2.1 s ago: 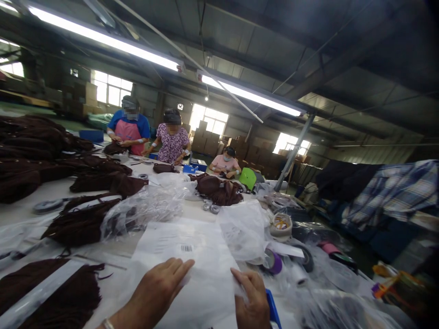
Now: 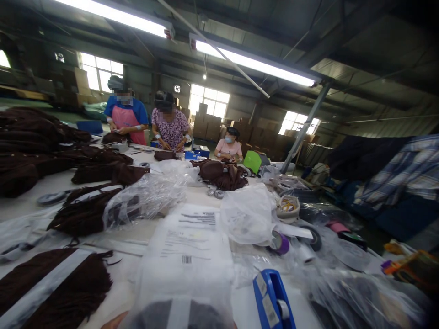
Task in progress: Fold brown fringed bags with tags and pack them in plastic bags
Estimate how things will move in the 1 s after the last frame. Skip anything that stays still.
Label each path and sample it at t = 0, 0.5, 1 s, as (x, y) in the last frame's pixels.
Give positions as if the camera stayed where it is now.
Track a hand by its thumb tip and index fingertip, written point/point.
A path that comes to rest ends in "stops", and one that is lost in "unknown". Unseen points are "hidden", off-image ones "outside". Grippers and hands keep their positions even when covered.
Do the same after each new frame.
clear plastic bag with barcode: hidden (181, 298) outside

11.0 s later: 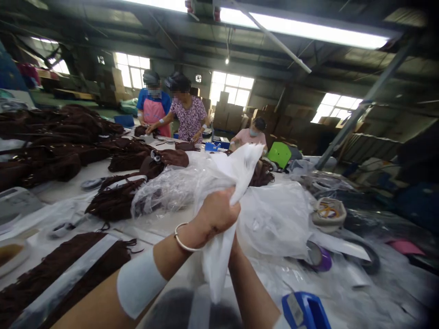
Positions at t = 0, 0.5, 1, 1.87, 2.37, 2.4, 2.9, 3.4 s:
brown fringed bag with paper band: (192, 313) (192, 313) (192, 313) outside outside outside outside (204, 315)
clear plastic bag with barcode: (192, 311) (192, 311) (192, 311) outside hidden outside outside outside
stack of printed plastic bags: (226, 206) (211, 242) (210, 231) (206, 266) stops
left hand: (238, 206)/(238, 199) (234, 242)/(232, 233) (205, 250)/(208, 236) outside outside outside outside outside
right hand: (222, 214)/(211, 213) (247, 238)/(238, 240) (243, 245)/(251, 236) outside unknown

